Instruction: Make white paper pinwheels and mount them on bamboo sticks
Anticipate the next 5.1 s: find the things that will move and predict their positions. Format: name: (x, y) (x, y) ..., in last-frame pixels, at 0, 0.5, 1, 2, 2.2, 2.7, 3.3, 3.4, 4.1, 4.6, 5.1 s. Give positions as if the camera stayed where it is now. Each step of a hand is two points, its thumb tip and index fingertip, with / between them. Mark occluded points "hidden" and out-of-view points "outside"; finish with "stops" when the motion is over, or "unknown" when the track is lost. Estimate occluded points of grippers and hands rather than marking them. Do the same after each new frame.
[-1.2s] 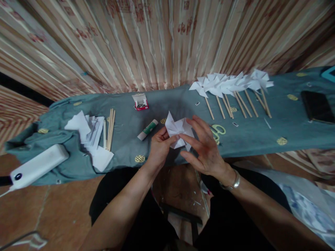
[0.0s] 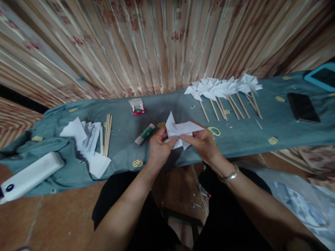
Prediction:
white paper pinwheel: (179, 134) (179, 134) (177, 133) (164, 128) (136, 118) (90, 113) (98, 114) (100, 114) (104, 112) (117, 112) (144, 114)
metal thumbtack: hidden hidden hidden hidden hidden hidden hidden hidden hidden (164, 129) (179, 138)
left hand: (181, 137)/(177, 129) (181, 137)/(176, 129) (179, 136)/(175, 128) (165, 131)/(160, 125) (141, 122)/(135, 119) (98, 118)/(92, 114) (104, 118)/(98, 113) (106, 118)/(100, 116) (110, 117)/(103, 113) (121, 116)/(116, 113) (148, 118)/(142, 110)
right hand: (179, 136)/(181, 126) (180, 136)/(180, 129) (180, 138)/(181, 129) (178, 126)/(176, 124) (172, 125)/(172, 123) (138, 107)/(138, 111) (136, 109)/(135, 109) (135, 109)/(135, 109) (138, 106)/(136, 108) (165, 128)/(164, 130) (183, 137)/(179, 137)

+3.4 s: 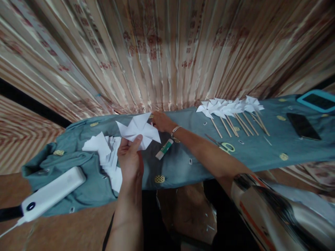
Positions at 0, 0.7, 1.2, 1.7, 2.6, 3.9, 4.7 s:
white paper pinwheel: (139, 131) (142, 130) (154, 130) (175, 132) (181, 134) (186, 136) (188, 138)
metal thumbtack: hidden hidden (184, 144) (198, 153) hidden hidden hidden
left hand: (144, 135)/(138, 133) (147, 134)/(141, 130) (158, 134)/(152, 131) (180, 135)/(173, 128) (184, 137)/(179, 131) (188, 139)/(183, 134) (191, 141)/(186, 136)
right hand: (154, 124)/(153, 124) (157, 122)/(155, 123) (186, 143)/(184, 144) (202, 151)/(198, 152) (200, 155)/(196, 157) (197, 155)/(194, 159) (200, 157)/(197, 159)

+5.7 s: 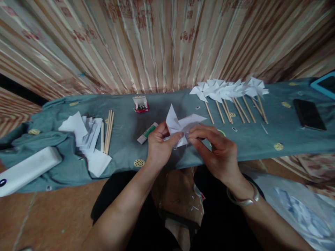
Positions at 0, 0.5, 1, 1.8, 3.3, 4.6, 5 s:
white paper pinwheel: (182, 128) (183, 130) (182, 130) (183, 130) (183, 132) (186, 135) (186, 136)
left hand: (185, 134)/(179, 127) (187, 136)/(181, 128) (187, 136)/(181, 128) (186, 137)/(182, 125) (188, 139)/(184, 127) (190, 141)/(186, 135) (189, 140)/(185, 135)
right hand: (192, 140)/(188, 139) (189, 139)/(187, 138) (188, 139)/(187, 137) (188, 139)/(187, 138) (188, 140)/(199, 116) stops

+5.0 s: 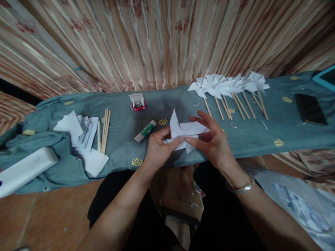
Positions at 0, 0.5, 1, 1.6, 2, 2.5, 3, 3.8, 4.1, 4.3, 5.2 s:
white paper pinwheel: (183, 133) (184, 133) (183, 133) (183, 133) (179, 130) (182, 132) (182, 133) (182, 134) (183, 134) (187, 134) (194, 135)
metal thumbtack: (184, 138) (184, 138) (184, 138) (184, 137) (180, 132) (182, 134) (182, 134) (183, 136) (183, 136) (188, 136) (195, 135)
left hand: (186, 138)/(183, 132) (186, 138)/(182, 132) (184, 137)/(182, 133) (184, 137)/(181, 132) (182, 133)/(177, 127) (184, 135)/(180, 129) (185, 136)/(181, 130) (187, 138)/(181, 131) (186, 139)/(180, 131) (184, 139)/(181, 130) (104, 122)/(106, 121)
right hand: (184, 139)/(195, 112) (184, 139)/(194, 114) (184, 138)/(193, 115) (184, 138)/(194, 114) (190, 129)/(190, 128) (183, 136)/(184, 135) (183, 136)/(184, 135) (184, 136)/(184, 136) (185, 137)/(184, 136) (189, 136)/(188, 135) (195, 137)/(194, 136)

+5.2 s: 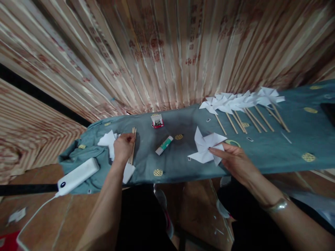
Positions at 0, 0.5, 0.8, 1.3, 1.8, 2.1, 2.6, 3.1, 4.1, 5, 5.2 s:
white paper pinwheel: (208, 148) (208, 148) (207, 148) (208, 147) (212, 147) (215, 157) (229, 161) (226, 167) (225, 167) (217, 148) (212, 150)
bamboo stick: (133, 146) (134, 147) (133, 147) (137, 147) (172, 146) (191, 155) (204, 162) (202, 167) (203, 169) (200, 173) (197, 178)
left hand: (134, 138)/(134, 136) (135, 140)/(134, 140) (136, 140)/(134, 140) (138, 139)/(138, 140) (175, 139)/(171, 139) (197, 151)/(195, 150) (211, 159)/(208, 167) (208, 168)/(205, 175) (208, 170)/(206, 176) (209, 164)/(206, 172) (208, 167)/(205, 173)
right hand: (209, 150)/(209, 149) (209, 150)/(208, 150) (209, 150)/(208, 149) (209, 149)/(209, 150) (215, 152)/(213, 150) (218, 162)/(217, 158) (232, 165)/(232, 162) (236, 170)/(231, 162) (236, 170)/(229, 163) (223, 150)/(222, 152) (216, 152)/(215, 153)

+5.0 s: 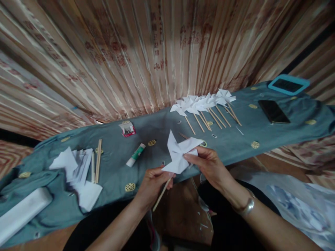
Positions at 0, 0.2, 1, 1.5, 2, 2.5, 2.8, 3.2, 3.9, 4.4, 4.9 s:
white paper pinwheel: (181, 153) (178, 156) (168, 167) (171, 168) stops
bamboo stick: (169, 181) (166, 188) (167, 204) (172, 203) (178, 202) (177, 201) (177, 202) (177, 201) (178, 200) (177, 201) (175, 203)
left hand: (175, 171)/(175, 178) (175, 175)/(175, 180) (172, 188)/(172, 188) (176, 188)/(174, 185) (179, 188)/(178, 185) (180, 186)/(178, 186) (180, 187)/(179, 186) (179, 186)/(179, 186) (178, 185)/(180, 185) (177, 185)/(180, 185) (175, 187)/(178, 187)
right hand: (183, 156)/(185, 156) (179, 158)/(180, 158) (169, 169)/(171, 167) (173, 169)/(177, 167) (175, 168)/(178, 161) (174, 168)/(179, 164) (175, 167)/(179, 164) (176, 168)/(178, 162) (175, 168)/(178, 164) (174, 168)/(177, 163) (172, 169)/(177, 164)

